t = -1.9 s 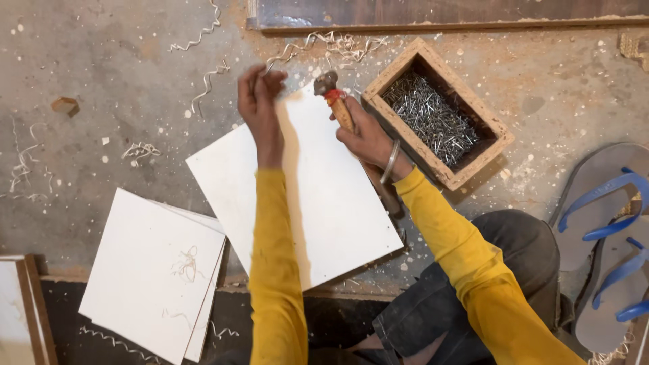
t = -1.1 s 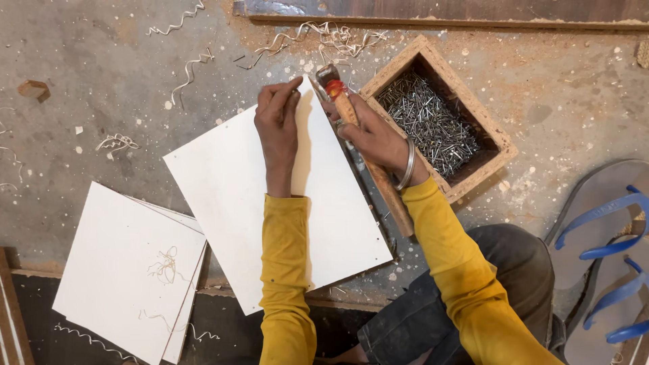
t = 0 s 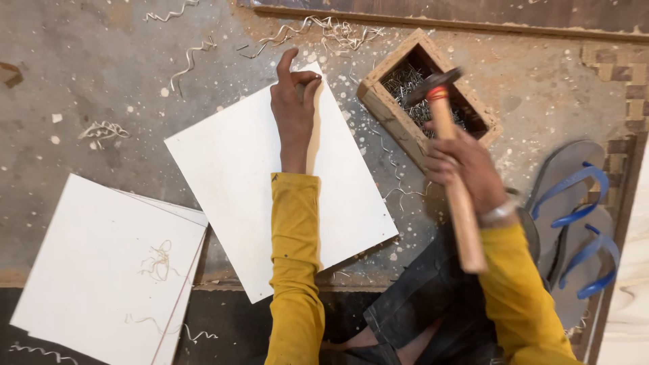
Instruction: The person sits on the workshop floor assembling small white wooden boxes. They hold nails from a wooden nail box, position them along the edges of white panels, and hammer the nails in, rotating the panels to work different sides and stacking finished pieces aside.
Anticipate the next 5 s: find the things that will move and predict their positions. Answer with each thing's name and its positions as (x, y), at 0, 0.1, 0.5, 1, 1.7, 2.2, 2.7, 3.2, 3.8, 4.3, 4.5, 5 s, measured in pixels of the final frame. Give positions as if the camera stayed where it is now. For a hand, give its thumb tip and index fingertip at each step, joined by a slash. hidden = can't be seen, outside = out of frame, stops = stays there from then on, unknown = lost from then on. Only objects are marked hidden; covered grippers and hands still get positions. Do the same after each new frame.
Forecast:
wooden-handled hammer: (448, 152) (474, 153) (441, 188) (414, 164) (372, 105) (373, 107) (458, 67) (369, 105) (424, 56) (485, 92) (415, 81) (433, 247)
small metal nail: (319, 77) (319, 77) (320, 76) (321, 78) (324, 77) (292, 84) (318, 76) (322, 81) (327, 82) (327, 82) (327, 82) hidden
left hand: (317, 78)/(296, 49) (317, 78)/(297, 49) (320, 79)/(305, 54) (321, 82)/(306, 58) (323, 81)/(306, 62) (284, 84)/(264, 52) (317, 81)/(302, 57) (324, 80)/(307, 64) (293, 91)/(286, 59) (295, 89)/(290, 59) (297, 90)/(294, 62) (318, 205)/(323, 195)
right hand: (440, 136)/(429, 122) (467, 157)/(458, 135) (431, 195)/(432, 197) (411, 196)/(412, 166) (383, 135)/(388, 103) (380, 138)/(394, 136) (425, 129)/(431, 127) (383, 142)/(392, 127) (415, 126)/(430, 104) (411, 130)/(420, 112) (414, 140)/(424, 129) (435, 279)/(433, 255)

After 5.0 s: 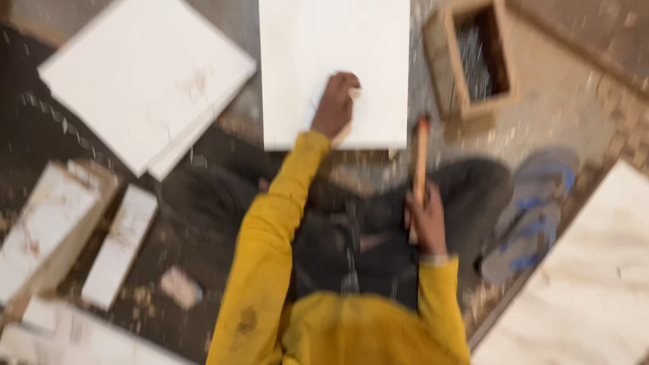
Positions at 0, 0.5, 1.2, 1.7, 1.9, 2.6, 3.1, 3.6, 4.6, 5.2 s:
wooden-handled hammer: (420, 170) (420, 158) (407, 202) (414, 177) (419, 164) (420, 162) (423, 162) (418, 166) (415, 168) (428, 166)
few small metal nails: hidden hidden hidden (489, 77) (488, 77) (340, 82) stops
left hand: (346, 98)/(356, 88) (312, 123)/(314, 120) (494, 76)/(502, 69) (484, 75)/(485, 78) (488, 72)/(488, 70) (328, 65)/(329, 62) (378, 68)/(372, 68) unknown
right hand: (409, 195)/(415, 180) (419, 180)/(420, 168) (414, 174)/(412, 166) (412, 175)/(411, 171) (412, 174)/(412, 171) (414, 173)/(415, 170) (417, 172)/(418, 170) (411, 175)/(413, 172) (411, 182)/(407, 176) (408, 190)/(420, 173)

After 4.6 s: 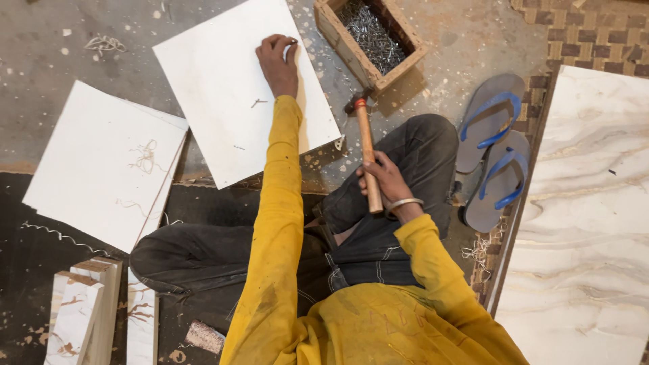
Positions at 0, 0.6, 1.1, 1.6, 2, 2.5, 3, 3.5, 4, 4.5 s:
wooden-handled hammer: (367, 147) (370, 139) (317, 73) (312, 62) (323, 64) (308, 74) (340, 81) (351, 163) (340, 171) (339, 171)
left hand: (297, 42)/(295, 38) (302, 56)/(301, 53) (307, 56)/(304, 52) (309, 54)/(307, 52) (286, 62)/(279, 42) (279, 53)/(274, 32) (249, 94)/(246, 76) (242, 128)/(244, 126) (260, 102)/(260, 86) (283, 107)/(282, 103)
right hand: (368, 161)/(365, 157) (362, 171)/(370, 151) (349, 117)/(357, 93) (354, 107)/(365, 83) (358, 106)/(367, 103) (351, 111)/(365, 101) (365, 113)/(374, 101) (372, 164)/(383, 159) (362, 163)/(374, 159) (361, 165)/(373, 160)

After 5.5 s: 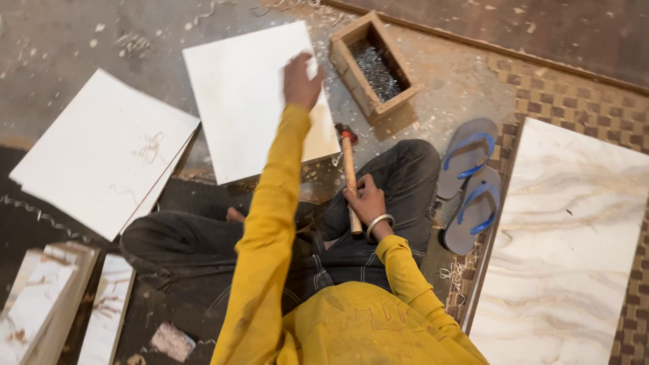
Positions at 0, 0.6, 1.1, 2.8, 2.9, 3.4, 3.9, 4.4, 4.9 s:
wooden-handled hammer: (350, 174) (369, 163) (405, 194) stops
white wooden drawer box: (261, 101) (272, 96) (285, 79) (307, 131) (302, 122) (303, 133) (304, 132) (311, 127) (312, 127)
left hand: (325, 65)/(313, 51) (234, 134)/(214, 138) (281, 152)/(254, 128) (286, 104)/(283, 87) (297, 133)/(286, 125) (303, 171)/(313, 164) (268, 157)/(237, 174) (234, 130)/(201, 125) (397, 148)/(371, 115)
right hand: (346, 190)/(360, 187) (382, 173)/(389, 168) (338, 109)/(357, 93) (340, 141)/(364, 100) (352, 142)/(374, 106) (358, 156)/(358, 149) (367, 153)/(361, 145) (379, 153)/(365, 146) (390, 150)/(369, 143)

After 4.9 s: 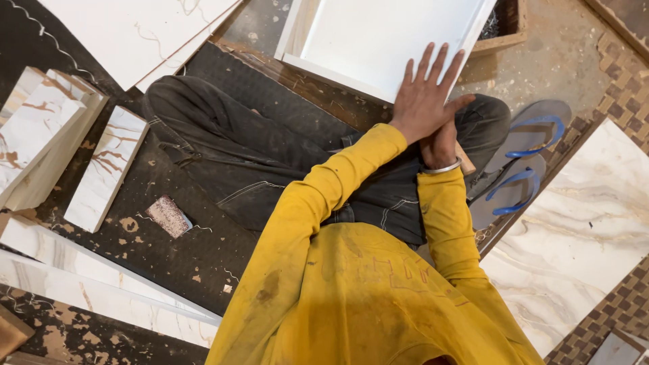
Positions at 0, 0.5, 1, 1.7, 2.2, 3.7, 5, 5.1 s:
white wooden drawer box: (383, 43) (386, 18) (382, 23) (389, 19) (386, 9) (376, 11) (123, 33) (109, 32)
white square panel: (137, 30) (137, 30) (137, 30) (137, 30) (137, 30) outside outside outside
stack of white panels: (144, 39) (144, 39) (144, 39) (144, 39) (144, 39) outside outside outside
left hand: (470, 100)/(459, 51) (518, 18)/outside outside (317, 82)/(306, 81) (232, 116)/(179, 95) (114, 5)/(107, 2) (193, 51)/(183, 28) (196, 59)/(186, 34)
right hand: (456, 101)/(434, 86) (446, 111)/(440, 93) (434, 115)/(436, 100) (424, 97)/(437, 76) (431, 91)/(444, 63) (423, 98)/(422, 83) (260, 35)/(271, 23) (245, 26)/(256, 20)

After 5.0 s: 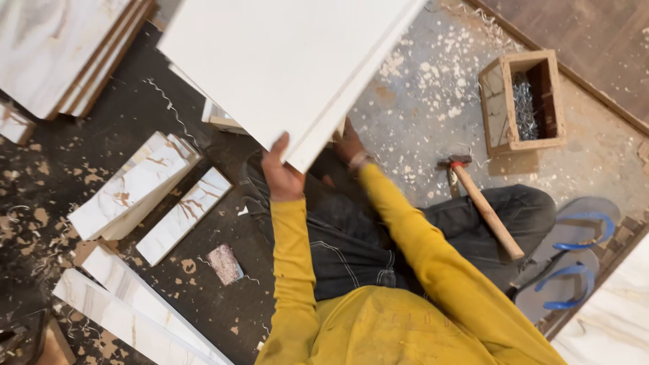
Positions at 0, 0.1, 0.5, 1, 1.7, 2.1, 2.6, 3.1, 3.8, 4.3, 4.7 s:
white wooden drawer box: (225, 117) (214, 115) (259, 85) (259, 85) (259, 85) (259, 85) (259, 85) (259, 85) (259, 85) (260, 117) (252, 93)
white square panel: (289, 66) (293, 60) (270, 62) (405, 91) (591, 232) (568, 347) (574, 349) (597, 355) (550, 165) (442, 136) (367, 97)
stack of white panels: (299, 76) (304, 70) (280, 73) (412, 106) (593, 247) (575, 354) (575, 354) (604, 364) (600, 355) stops
left hand: (283, 138)/(278, 120) (285, 144)/(279, 125) (281, 148)/(270, 128) (358, 159)/(358, 144) (523, 227)/(525, 210) (517, 299)/(528, 272) (507, 292)/(530, 277) (537, 296)/(553, 284) (415, 168)/(409, 139) (303, 121)/(302, 111) (339, 146)/(344, 142)
right hand: (329, 125)/(337, 116) (318, 117)/(326, 112) (331, 106)/(338, 97) (478, 181)/(451, 157) (593, 324)/(603, 312) outside outside outside (543, 262)/(583, 242) (483, 190)/(490, 174) (418, 130)/(422, 121)

